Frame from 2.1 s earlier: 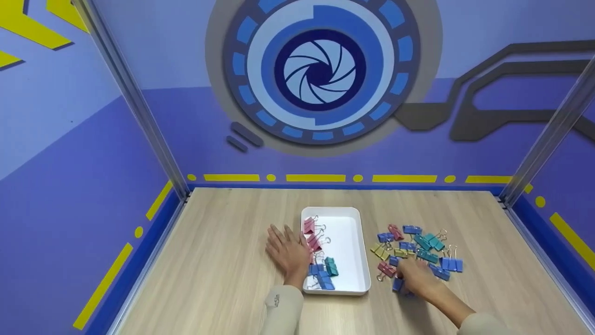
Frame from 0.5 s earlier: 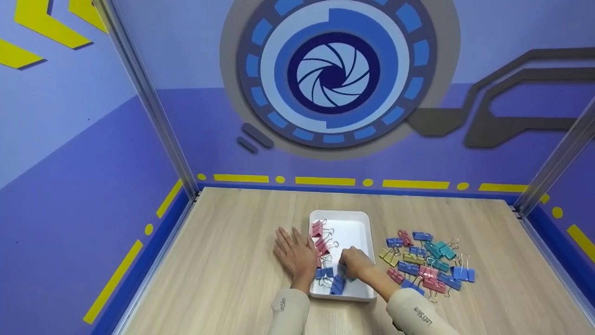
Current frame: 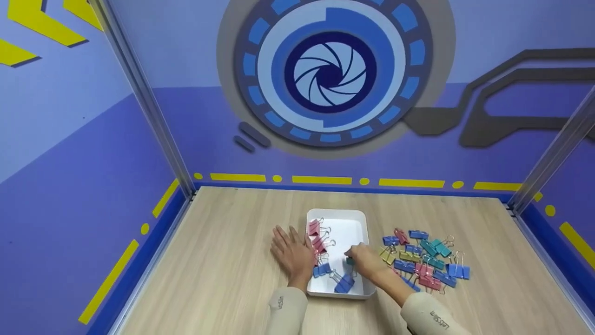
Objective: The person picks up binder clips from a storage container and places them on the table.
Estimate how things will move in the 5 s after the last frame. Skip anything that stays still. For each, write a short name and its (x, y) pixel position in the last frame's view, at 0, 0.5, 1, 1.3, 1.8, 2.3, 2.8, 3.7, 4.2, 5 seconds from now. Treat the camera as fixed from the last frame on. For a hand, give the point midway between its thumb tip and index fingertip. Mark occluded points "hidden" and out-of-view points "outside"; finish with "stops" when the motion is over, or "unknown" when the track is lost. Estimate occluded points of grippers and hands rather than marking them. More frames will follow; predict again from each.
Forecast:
teal binder clip: (350, 263) (387, 271) (398, 296) (401, 286) (404, 287) stops
blue binder clip: (344, 284) (344, 284) (344, 284) (344, 284) (344, 284) (349, 286) (351, 286) (353, 286) (408, 290) (438, 300)
right hand: (354, 260) (387, 273) (395, 294) (398, 282) (368, 270) (345, 284) unknown

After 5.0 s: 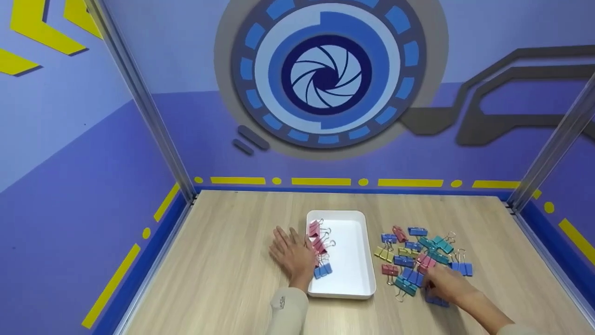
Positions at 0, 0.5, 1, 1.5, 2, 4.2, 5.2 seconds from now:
blue binder clip: (323, 271) (323, 271) (322, 271) (331, 273) (351, 280) (469, 282) (469, 282)
right hand: (426, 295) (402, 264) (329, 262) (336, 272) (354, 279) (453, 249) unknown

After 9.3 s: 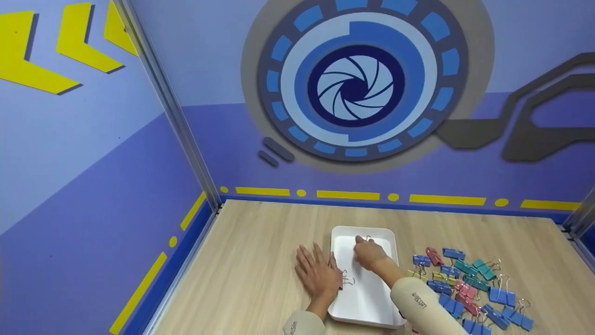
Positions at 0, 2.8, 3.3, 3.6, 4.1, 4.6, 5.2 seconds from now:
pink binder clip: (341, 279) (341, 279) (341, 279) (341, 279) (341, 279) (358, 288) (381, 300)
right hand: (362, 257) outside outside unknown

